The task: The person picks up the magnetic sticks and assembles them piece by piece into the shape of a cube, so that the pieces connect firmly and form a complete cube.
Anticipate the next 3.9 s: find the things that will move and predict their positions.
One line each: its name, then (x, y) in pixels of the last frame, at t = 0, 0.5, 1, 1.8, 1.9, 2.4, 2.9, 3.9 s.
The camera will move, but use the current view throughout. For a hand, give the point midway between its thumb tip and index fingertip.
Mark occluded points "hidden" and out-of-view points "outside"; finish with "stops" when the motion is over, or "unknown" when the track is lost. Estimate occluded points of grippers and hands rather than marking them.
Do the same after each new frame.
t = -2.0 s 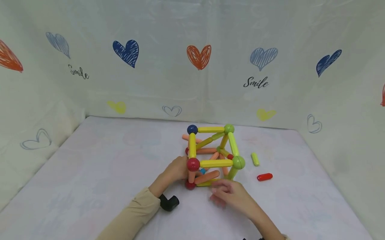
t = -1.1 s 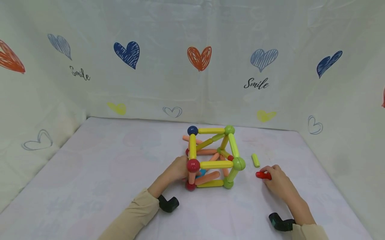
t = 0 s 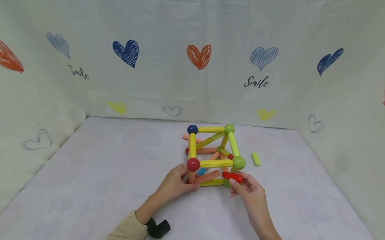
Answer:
short red magnetic stick: (232, 177) (228, 175) (225, 172) (224, 171) (224, 171) (219, 176) (207, 188) (207, 189)
colorful magnetic stick-and-ball cube frame: (212, 157) (212, 157) (212, 157) (212, 157) (212, 157) (208, 161) (197, 169) (196, 170)
left hand: (195, 186) (193, 186) (192, 184) (192, 184) (192, 184) (187, 188) (175, 200) (173, 201)
right hand: (231, 177) (227, 176) (222, 175) (230, 182) (234, 180) (230, 146) (207, 142) (204, 141)

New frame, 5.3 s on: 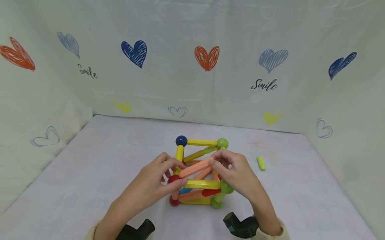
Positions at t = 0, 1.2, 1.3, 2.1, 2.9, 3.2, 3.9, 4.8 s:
short red magnetic stick: (211, 192) (211, 192) (211, 192) (211, 192) (211, 192) (211, 192) (211, 192) (219, 175)
short lime green magnetic stick: (261, 163) (261, 161) (260, 161) (233, 142) (217, 146) (221, 148) (213, 151) (217, 141)
long salmon pink magnetic stick: (196, 168) (196, 163) (196, 164) (195, 164) (196, 164) (196, 164) (197, 164) (203, 152)
colorful magnetic stick-and-ball cube frame: (200, 173) (200, 173) (200, 173) (200, 173) (200, 173) (200, 173) (200, 173) (208, 160)
left hand: (183, 179) (187, 175) (187, 175) (187, 175) (187, 175) (187, 175) (187, 175) (195, 160)
right hand: (206, 163) (261, 160) (260, 161) (234, 141) (219, 145) (216, 147) (208, 153) (213, 142)

